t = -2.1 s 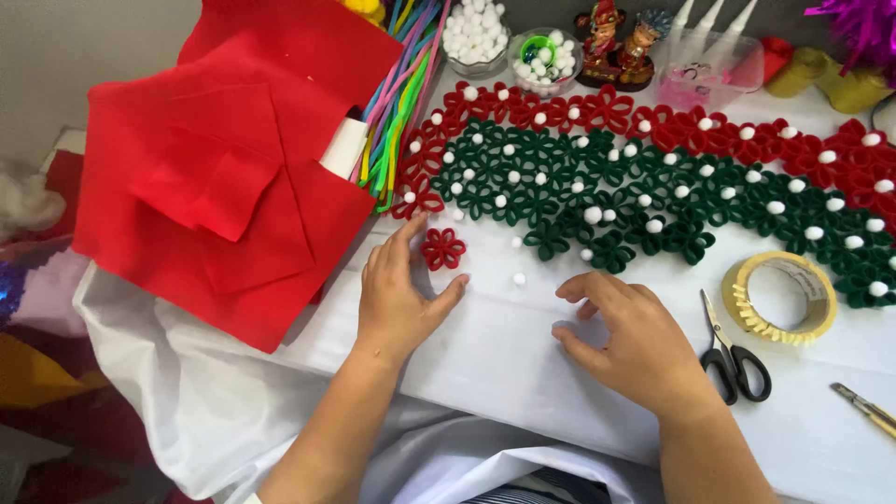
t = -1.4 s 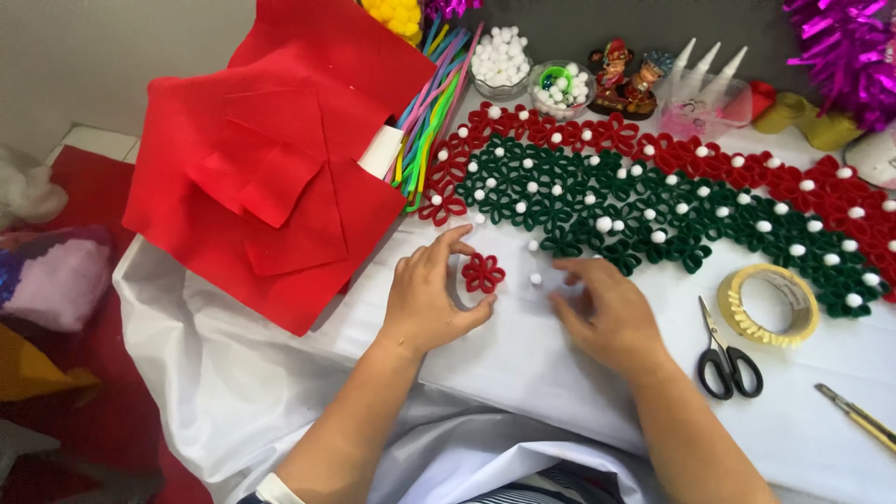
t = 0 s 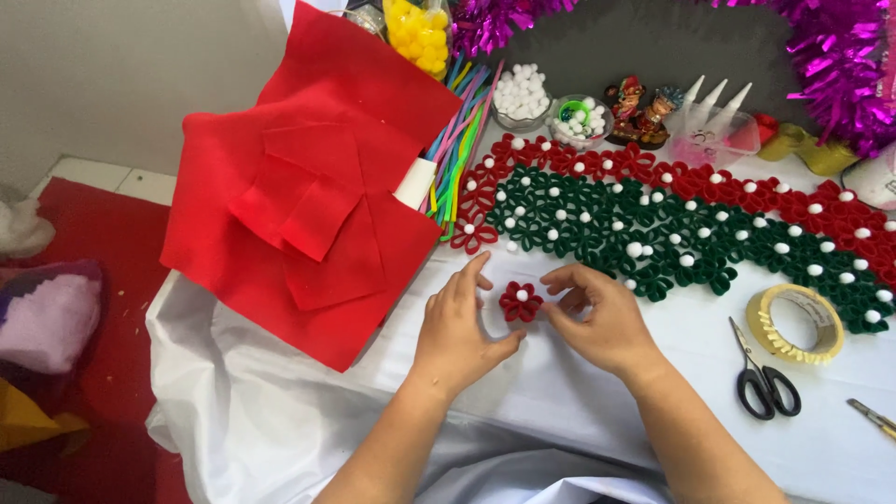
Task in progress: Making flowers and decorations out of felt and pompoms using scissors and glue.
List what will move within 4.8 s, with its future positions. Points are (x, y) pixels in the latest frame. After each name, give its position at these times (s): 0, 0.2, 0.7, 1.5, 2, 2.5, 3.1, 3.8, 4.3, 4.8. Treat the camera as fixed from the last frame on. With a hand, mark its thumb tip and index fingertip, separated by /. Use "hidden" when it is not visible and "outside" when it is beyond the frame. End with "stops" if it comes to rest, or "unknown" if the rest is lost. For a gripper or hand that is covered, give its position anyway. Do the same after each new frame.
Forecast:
small red felt flower: (521, 301) (521, 301) (521, 303) (522, 302) (523, 303) (514, 295) (495, 262) stops
small white pompom: (522, 295) (522, 295) (523, 297) (524, 298) (524, 299) (516, 288) (496, 255) stops
left hand: (518, 339)/(485, 256) (503, 318)/(474, 241) (471, 278)/(452, 246) (466, 276)/(449, 246) (462, 278)/(443, 247) (449, 271)/(431, 246) (447, 269)/(427, 246) (452, 272)/(435, 248) (455, 274)/(437, 247) (470, 296)/(455, 250)
right hand: (546, 311)/(544, 285) (538, 325)/(536, 282) (529, 305)/(527, 293) (546, 309)/(529, 297) (556, 314)/(548, 311) (535, 304)/(535, 302) (512, 272)/(516, 273) (536, 259)/(521, 248) (544, 271)/(524, 258) (544, 266)/(530, 262)

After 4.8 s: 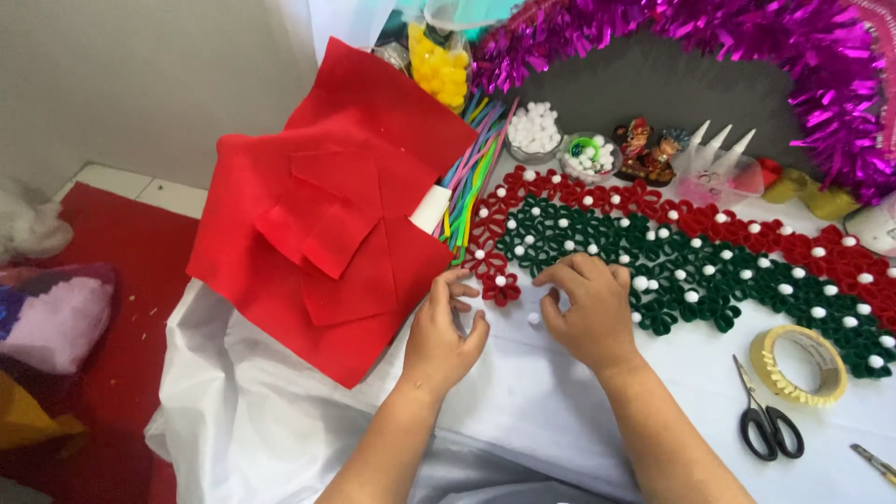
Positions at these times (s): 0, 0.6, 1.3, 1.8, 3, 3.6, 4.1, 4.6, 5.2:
small red felt flower: (500, 287) (501, 287) (514, 287) (517, 277) (509, 280) stops
small white pompom: (500, 281) (503, 282) (514, 280) (518, 271) (512, 273) stops
left hand: (479, 318)/(467, 274) (485, 316)/(473, 274) (492, 320)/(481, 277) (493, 323)/(486, 279) (492, 321)/(485, 282) (490, 318)/(484, 281) (495, 321)/(494, 292) (495, 318)/(496, 296) (451, 301)/(445, 274)
right hand: (551, 294)/(538, 290) (518, 305)/(517, 297) (530, 304)/(530, 292) (534, 295)/(528, 285) (538, 313)/(538, 306) (547, 319)/(542, 315) (543, 321)/(528, 296) (544, 319)/(542, 315) (600, 476)/(594, 472)

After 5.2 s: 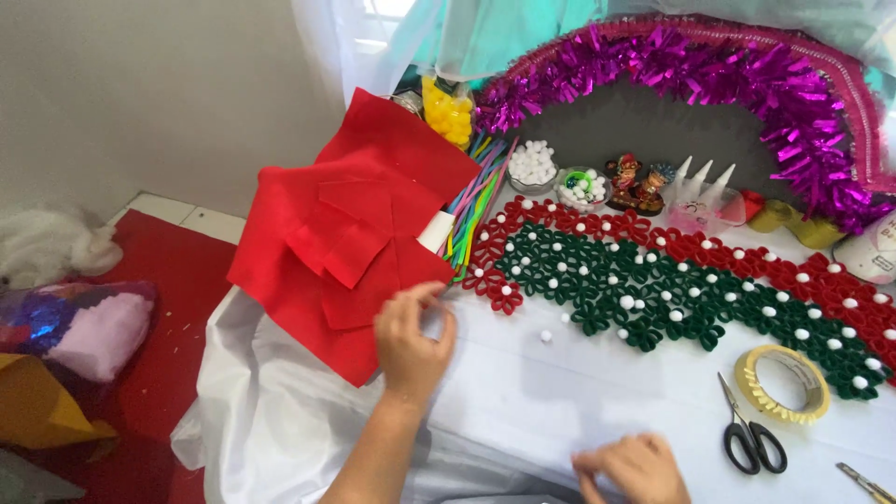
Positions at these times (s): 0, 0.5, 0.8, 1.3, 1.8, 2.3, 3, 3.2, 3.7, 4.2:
small red felt piece: (356, 252) (343, 255) (348, 259) (522, 370) (631, 499) outside outside outside outside outside
black-handled scissors: (742, 423) (742, 423) (742, 423) (742, 423) (748, 431) (759, 457) outside outside outside outside
left hand: (445, 309)/(440, 286) (340, 273)/(338, 265) (344, 270)/(342, 259) (516, 414)/(515, 343) outside/(635, 483) outside/(656, 439) outside/(697, 479) outside/(716, 497) outside unknown
right hand: (584, 472)/(578, 468) outside outside outside (765, 480)/(788, 480) outside/(800, 488) outside outside outside outside

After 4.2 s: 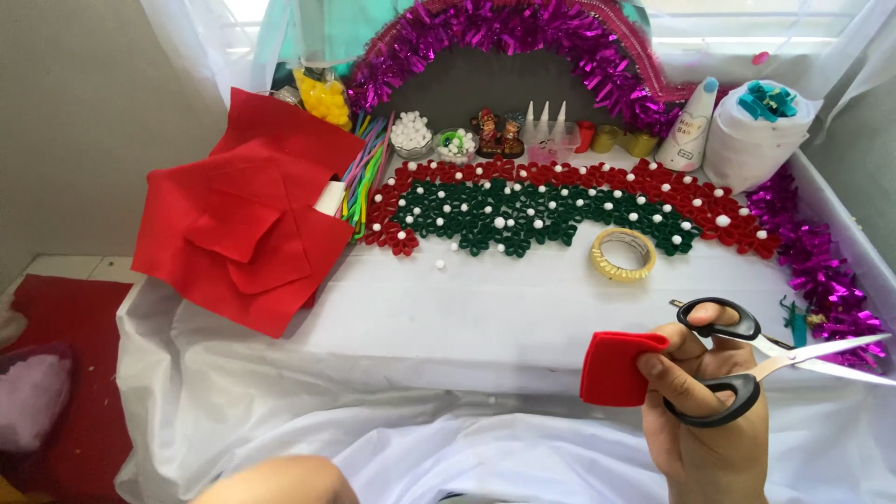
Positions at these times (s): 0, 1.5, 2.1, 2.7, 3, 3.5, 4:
small red felt piece: (620, 368) (567, 378) (577, 368) (581, 374) (549, 340) (520, 319) (526, 330)
black-handled scissors: (763, 361) (725, 374) (735, 383) (731, 378) (732, 366) (564, 429) (579, 407)
right hand: (652, 365)/(697, 318) (606, 367)/(671, 315) (615, 379)/(680, 322) (611, 375)/(675, 320) (613, 395)/(644, 300) (574, 475)/(498, 419) (618, 456)/(505, 424)

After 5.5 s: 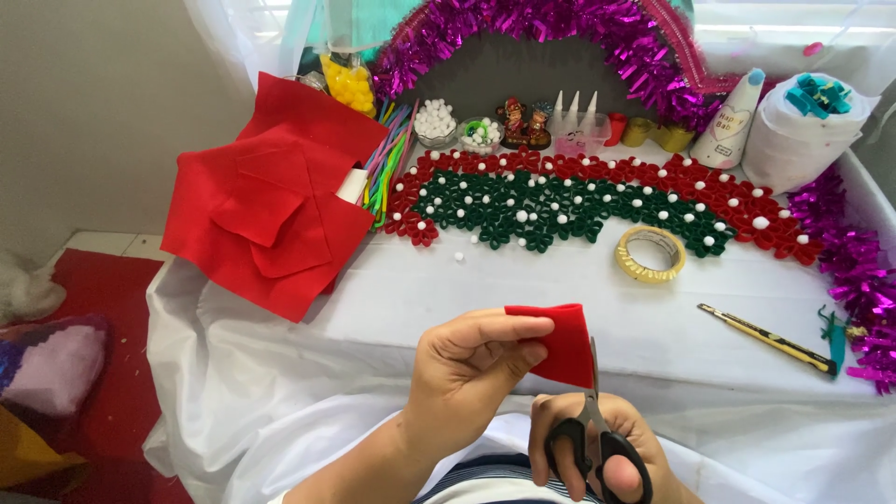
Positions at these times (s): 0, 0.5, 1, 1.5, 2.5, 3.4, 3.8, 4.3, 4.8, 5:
small red felt piece: (554, 343) (581, 366) (367, 138) (446, 82) (578, 173) (546, 189) (545, 151) (541, 154) (544, 141) (538, 143)
red felt offcut: hidden hidden hidden hidden (486, 61) (479, 93) (476, 109) stops
black-handled scissors: (592, 419) (610, 424) hidden hidden (685, 161) (650, 156) (649, 154) (635, 157) (646, 150) (659, 160)
left hand: (537, 359)/(545, 331) (556, 382)/(568, 357) (355, 182)/(322, 133) (423, 99)/(413, 70) (479, 126)/(484, 114) (497, 153)/(518, 99) (514, 127)/(513, 102) (516, 140)/(519, 116) (510, 131)/(514, 99) (519, 142)/(526, 104)
right hand: (637, 463)/(550, 469) (627, 458)/(595, 473) (876, 286)/(843, 266) (625, 204)/(603, 185) (598, 183)/(659, 141) (579, 190)/(626, 135) (577, 185)/(629, 126) (566, 187)/(615, 128) (575, 182)/(626, 126) (569, 198)/(611, 140)

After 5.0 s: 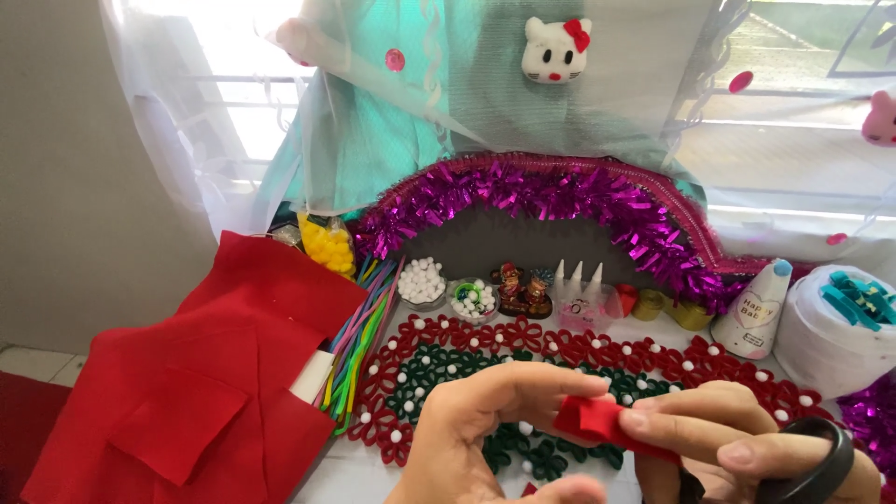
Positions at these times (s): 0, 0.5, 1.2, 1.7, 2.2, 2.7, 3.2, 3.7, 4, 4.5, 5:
small red felt piece: (605, 423) (612, 429) (611, 424) (600, 427) (603, 419) (601, 430) (604, 434) (600, 430) (607, 428) (610, 433) (610, 458)
black-handled scissors: (798, 483) (799, 478) (782, 472) (762, 469) (772, 446) (770, 456) (776, 468) (788, 479) (794, 488) (794, 486) (752, 458)
left hand: (597, 495)/(596, 391) (590, 438)/(586, 409) (570, 422)/(576, 407) (580, 412)/(564, 397) (564, 423)/(556, 381) (572, 406)/(543, 379) (560, 439)/(583, 435) (591, 466)/(587, 427) (584, 460)/(596, 435) (594, 450)/(588, 422) (624, 472)/(547, 481)
right hand: (634, 465)/(718, 435) (650, 456)/(730, 402) (643, 437)/(729, 393) (636, 436)/(728, 395) (642, 429)/(731, 390) (634, 437)/(731, 394) (638, 443)/(735, 397) (616, 483)/(748, 417) (612, 465)/(737, 430) (633, 456)/(753, 417) (612, 468)/(693, 395)

